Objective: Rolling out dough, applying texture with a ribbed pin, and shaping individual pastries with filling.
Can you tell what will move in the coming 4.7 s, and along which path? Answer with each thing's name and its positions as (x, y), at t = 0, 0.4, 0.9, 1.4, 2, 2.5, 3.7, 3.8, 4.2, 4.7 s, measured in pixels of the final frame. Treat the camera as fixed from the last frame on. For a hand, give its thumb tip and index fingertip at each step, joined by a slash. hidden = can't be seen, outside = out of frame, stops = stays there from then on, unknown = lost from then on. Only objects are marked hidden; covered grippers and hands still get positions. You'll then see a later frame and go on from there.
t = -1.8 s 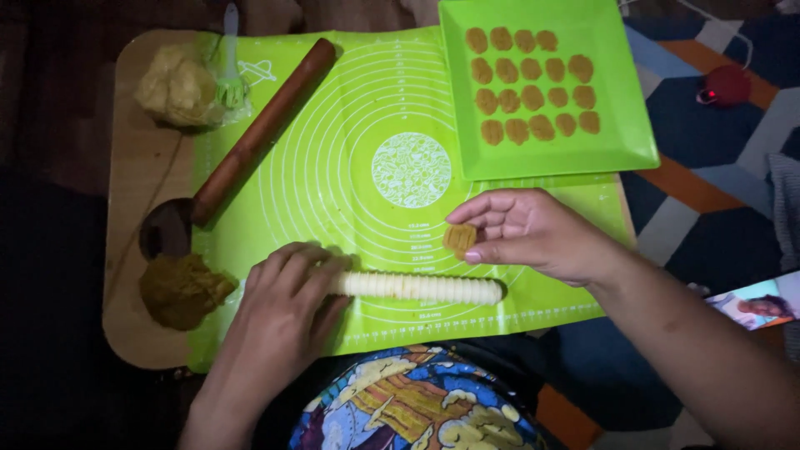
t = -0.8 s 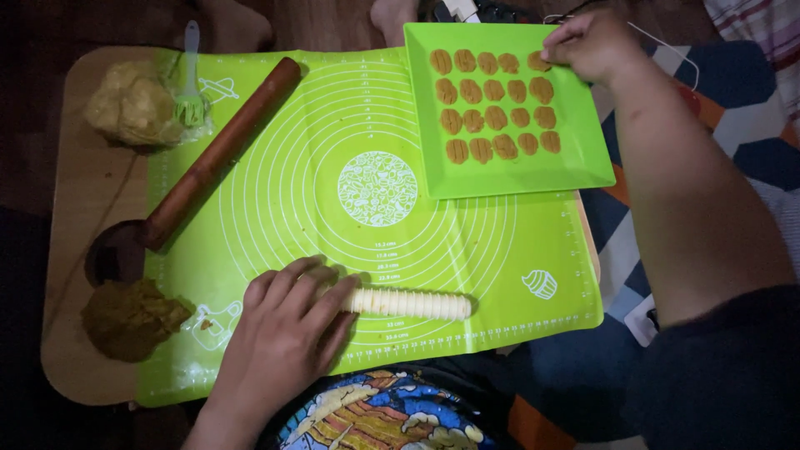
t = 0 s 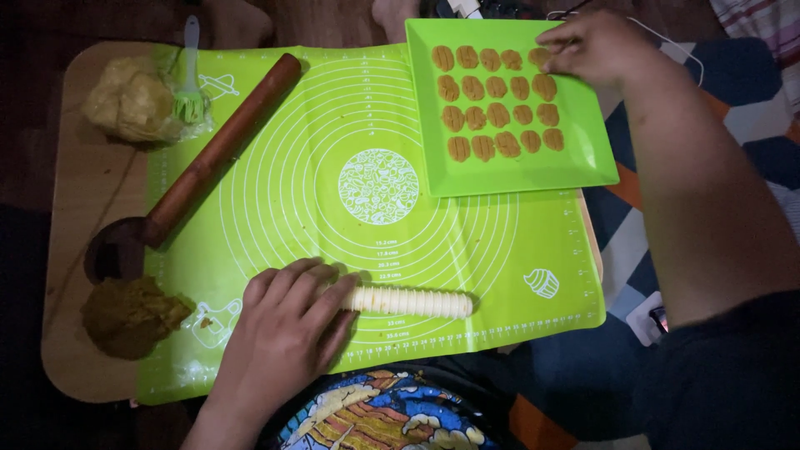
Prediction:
white ribbed rolling pin: (381, 300) (381, 300) (381, 300) (381, 300) (357, 313) (360, 310) (349, 314) (340, 306) (404, 265) (434, 236)
left hand: (353, 312)/(355, 280) (354, 313)/(356, 281) (355, 310)/(357, 279) (350, 322)/(353, 285) (348, 340)/(319, 280) (337, 330)/(336, 312) (284, 330)/(273, 332) (269, 332)/(261, 326) (364, 311)/(364, 298) (375, 306)/(373, 298)
right hand: (544, 66)/(539, 40) (532, 59)/(535, 54) (531, 59)/(534, 51) (444, 240)/(435, 198) (374, 320)/(373, 306) (380, 318)/(376, 299) (384, 319)/(381, 296) (389, 307)/(383, 289) (452, 273)/(459, 263) (463, 250)/(471, 244)

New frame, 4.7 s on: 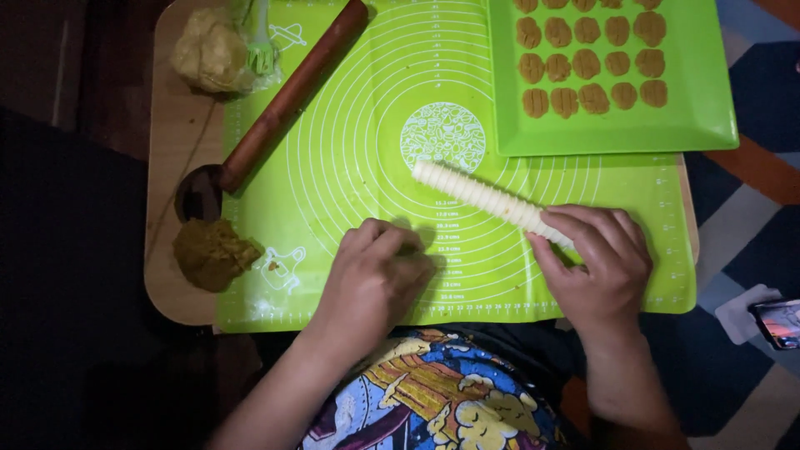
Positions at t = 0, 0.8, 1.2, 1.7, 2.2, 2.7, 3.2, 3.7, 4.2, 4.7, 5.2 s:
white ribbed rolling pin: (502, 205) (518, 190) (519, 189) (538, 186) (659, 182) (669, 174) (595, 186) (576, 194) (570, 197) (567, 196) (562, 196)
left hand: (434, 273)/(433, 265) (441, 263)/(438, 267) (457, 320)/(452, 314) (523, 286)/(507, 290) (563, 252)/(520, 268) (529, 215)/(525, 219) (342, 189)/(343, 180) (363, 195)/(363, 198) (345, 248)/(346, 247) (363, 279)/(362, 254) (361, 270)/(358, 242)
right hand: (534, 222)/(544, 217) (545, 217)/(559, 204) (544, 215)/(560, 205) (557, 214)/(579, 204) (664, 215)/(705, 209) (675, 212)/(704, 208) (612, 213)/(634, 207) (597, 212)/(614, 210) (590, 213)/(608, 213) (589, 213)/(604, 212) (586, 213)/(600, 212)

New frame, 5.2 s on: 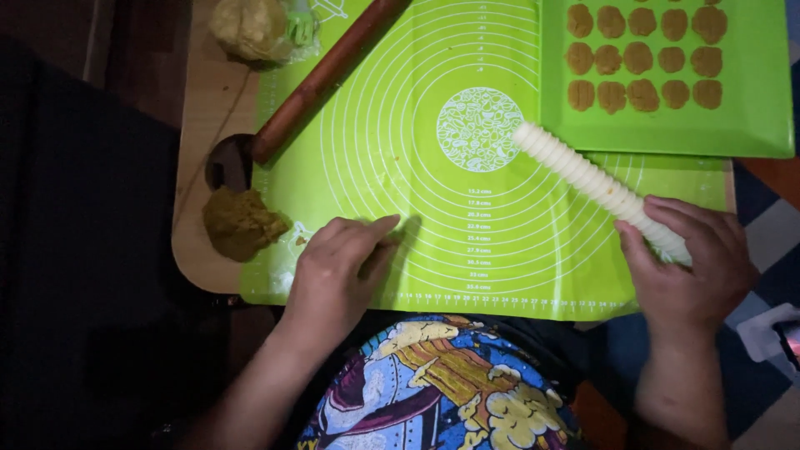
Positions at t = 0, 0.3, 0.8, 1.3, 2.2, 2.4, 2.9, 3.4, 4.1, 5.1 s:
white ribbed rolling pin: (605, 191) (604, 193) (604, 193) (603, 191) (602, 193) (602, 193) (596, 200) (484, 216) (299, 211) (304, 204)
left hand: (393, 249)/(395, 220) (254, 256)/(244, 236) (287, 270)/(307, 226) (282, 246)/(302, 211) (387, 171)/(403, 156) (349, 154)/(347, 173) (212, 236)/(183, 222) (256, 244)/(253, 229) (251, 282)/(219, 222) (337, 293)/(327, 258)
right hand: (628, 210)/(646, 210) (627, 210)/(646, 209) (627, 211)/(644, 210) (625, 208)/(644, 210) (625, 208)/(643, 211) (622, 212)/(641, 209) (613, 215)/(631, 212) (543, 221)/(537, 198) (315, 180)/(285, 188) (759, 95)/(745, 102)

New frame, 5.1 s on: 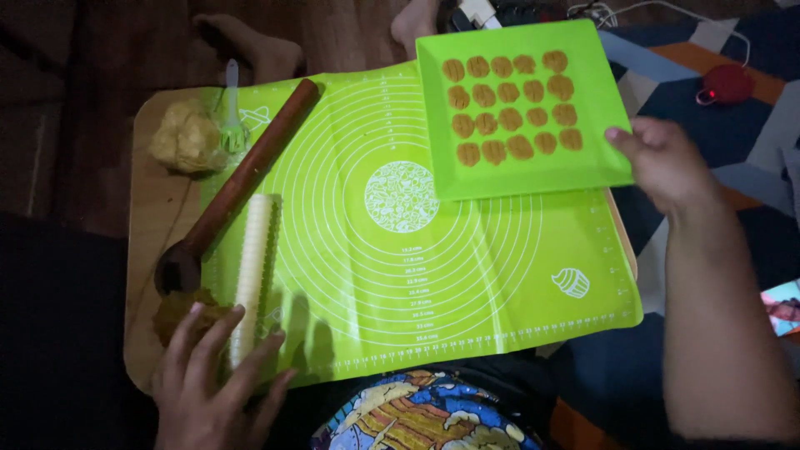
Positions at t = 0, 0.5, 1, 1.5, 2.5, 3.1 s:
ridged brown dough piece: (555, 61) (448, 172) stops
square green plate: (521, 110) (420, 243) stops
green silicone pastry brush: (232, 112) (232, 112) (232, 112) (236, 97) (256, 109) (256, 95)
left hand: (292, 369)/(276, 338) (262, 357)/(253, 326) (200, 154)/(199, 141) (222, 83)/(219, 77) (250, 81)/(236, 64) (254, 97)/(245, 83)
right hand: (608, 133)/(601, 139) (519, 253)/(530, 240) (560, 221)/(542, 231) (561, 225)/(547, 227) (555, 233)/(549, 231) (556, 233)/(549, 229)

